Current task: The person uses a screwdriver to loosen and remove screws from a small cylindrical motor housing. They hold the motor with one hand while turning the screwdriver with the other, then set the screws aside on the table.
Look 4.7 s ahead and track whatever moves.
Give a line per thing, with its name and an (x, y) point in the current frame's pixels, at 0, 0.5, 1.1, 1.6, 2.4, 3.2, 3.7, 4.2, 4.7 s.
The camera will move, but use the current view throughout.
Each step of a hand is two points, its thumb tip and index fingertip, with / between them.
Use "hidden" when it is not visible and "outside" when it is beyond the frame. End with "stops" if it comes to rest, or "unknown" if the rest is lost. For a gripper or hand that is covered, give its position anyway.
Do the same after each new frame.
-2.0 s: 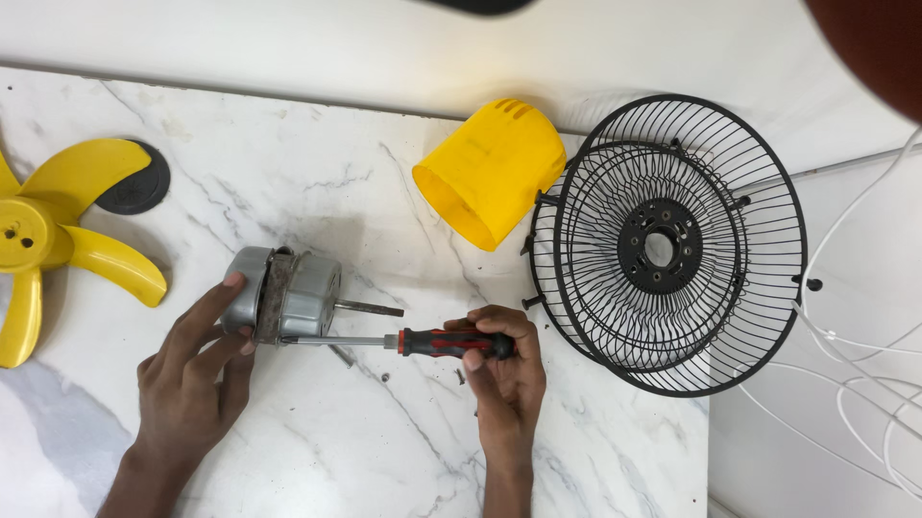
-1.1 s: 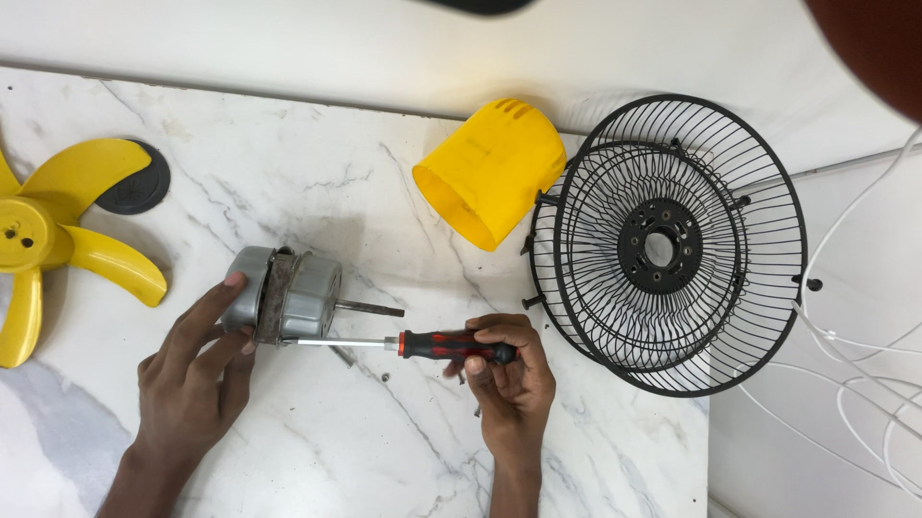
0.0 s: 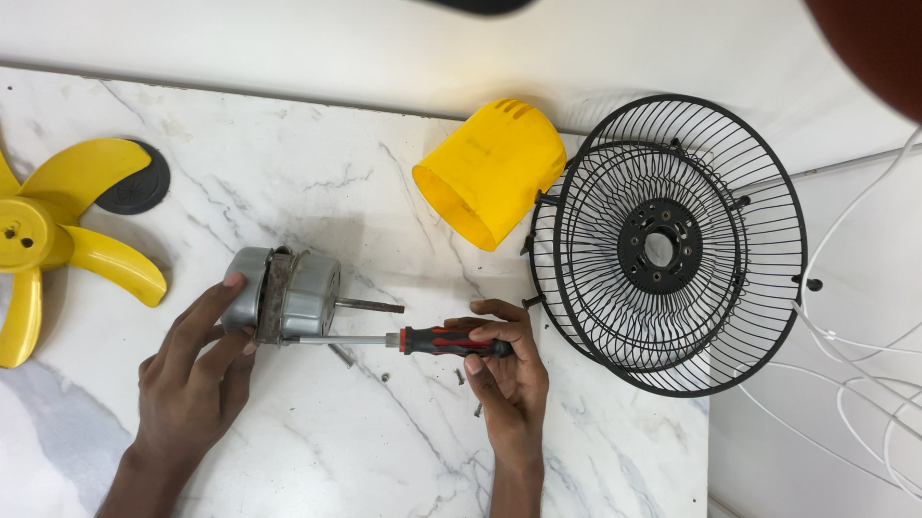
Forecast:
right hand: (471, 364)/(475, 344) (466, 355)/(482, 341) (474, 340)/(477, 329) (474, 350)/(483, 330) (470, 343)/(477, 329) (475, 335)/(473, 328) (479, 337)/(471, 339) (489, 339)/(485, 334) (489, 380)/(489, 352)

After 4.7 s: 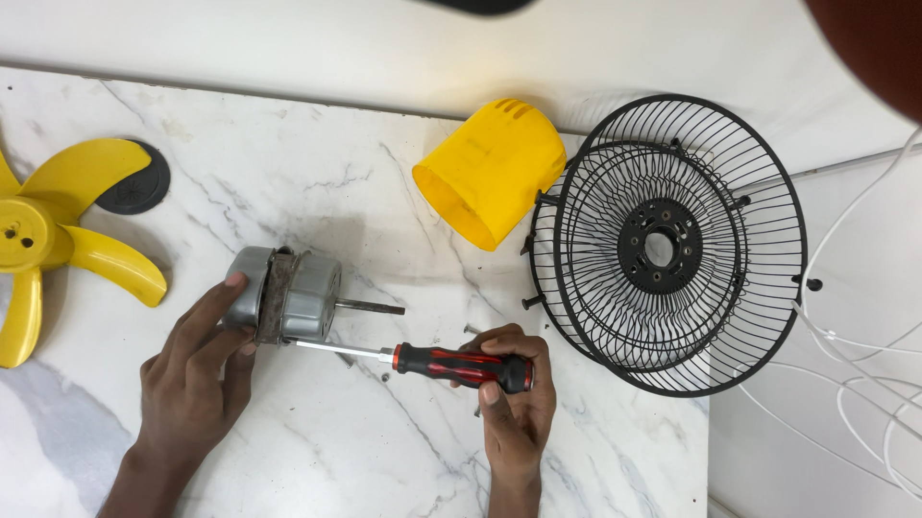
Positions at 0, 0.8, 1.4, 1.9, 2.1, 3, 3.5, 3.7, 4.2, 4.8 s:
right hand: (489, 380)/(489, 353) (484, 355)/(495, 343) (485, 326)/(472, 329) (488, 346)/(485, 337) (476, 340)/(478, 331) (485, 327)/(472, 335) (476, 336)/(476, 327) (470, 341)/(481, 324) (476, 328)/(476, 325) (482, 354)/(486, 344)

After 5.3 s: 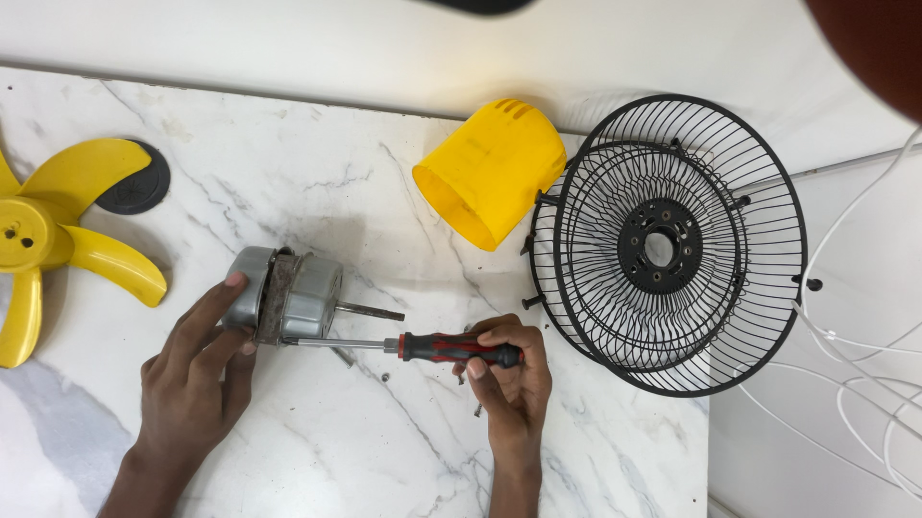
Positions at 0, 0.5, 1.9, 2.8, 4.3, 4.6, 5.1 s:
right hand: (477, 360)/(486, 343) (484, 338)/(480, 329) (478, 330)/(477, 322) (478, 342)/(480, 335) (476, 330)/(469, 324) (475, 348)/(483, 325) (476, 335)/(471, 326)

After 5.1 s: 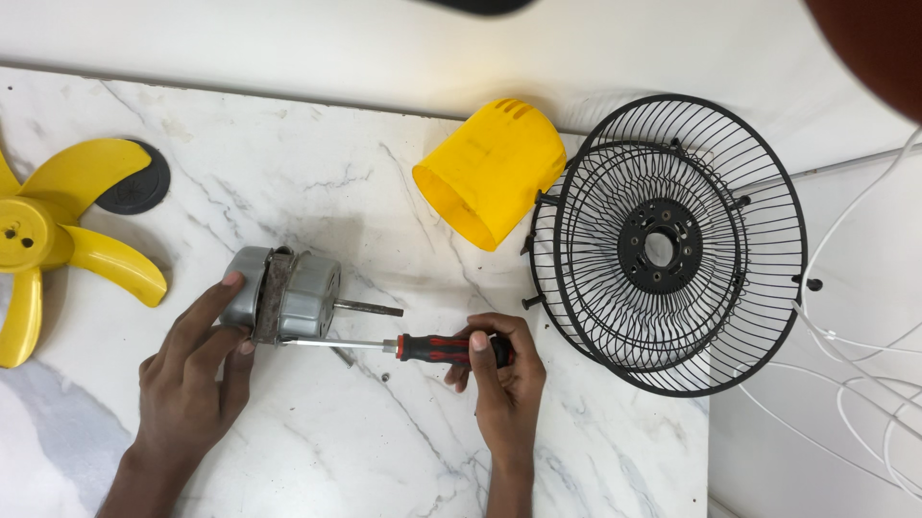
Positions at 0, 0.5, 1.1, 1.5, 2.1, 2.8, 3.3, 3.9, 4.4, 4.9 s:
right hand: (475, 334)/(469, 325) (476, 359)/(477, 342) (477, 339)/(473, 334) (474, 338)/(473, 331) (477, 370)/(483, 347) (485, 336)/(478, 334) (467, 374)/(473, 358) (468, 367)/(480, 347) (465, 352)/(472, 345) (466, 346)/(472, 328)

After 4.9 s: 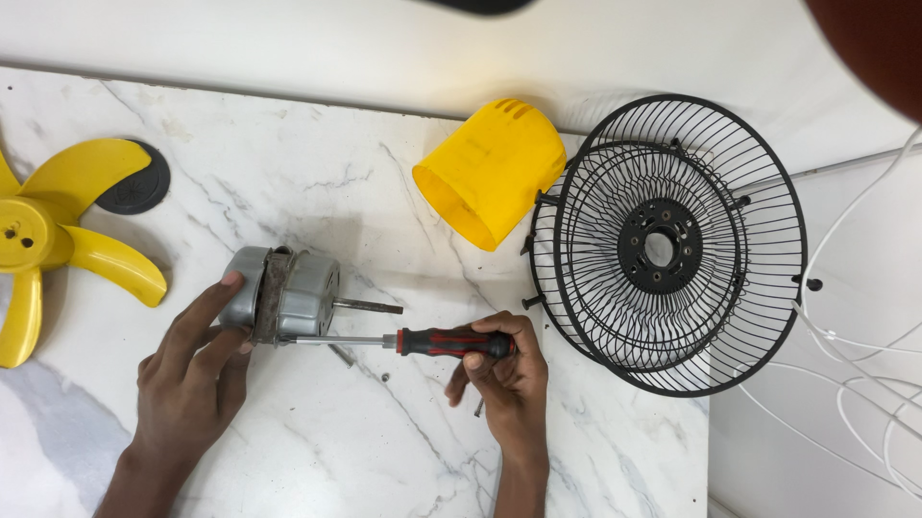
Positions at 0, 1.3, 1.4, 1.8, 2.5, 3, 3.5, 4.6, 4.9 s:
right hand: (466, 347)/(472, 329) (461, 347)/(467, 328) (469, 334)/(473, 322) (460, 337)/(463, 328) (468, 369)/(476, 340) (461, 365)/(472, 343) (464, 353)/(475, 333) (466, 336)/(470, 327) (454, 359)/(468, 336)

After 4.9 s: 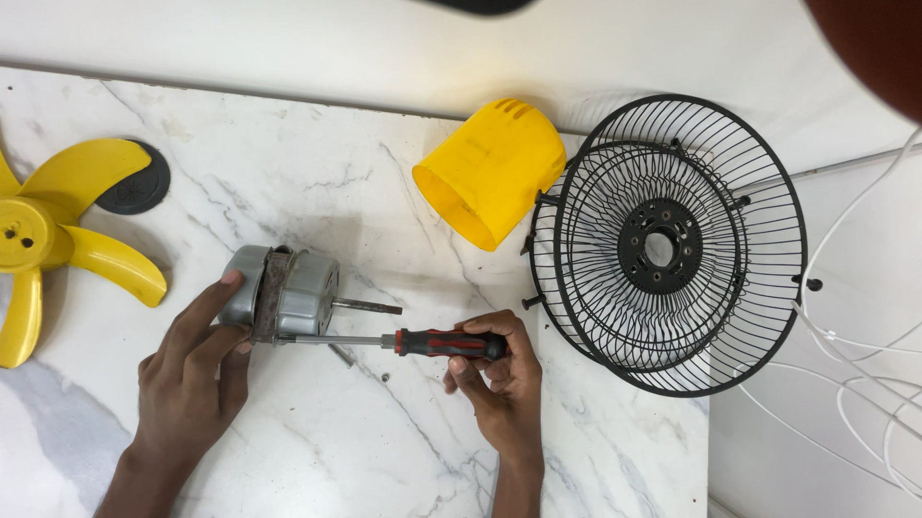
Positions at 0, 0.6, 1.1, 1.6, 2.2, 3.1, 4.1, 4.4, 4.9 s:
right hand: (454, 359)/(468, 335) (460, 336)/(466, 328) (471, 334)/(472, 331) (469, 379)/(493, 375) (483, 342)/(478, 327) (483, 323)/(471, 322) (482, 354)/(481, 336) (480, 347)/(484, 338) (481, 371)/(485, 348)

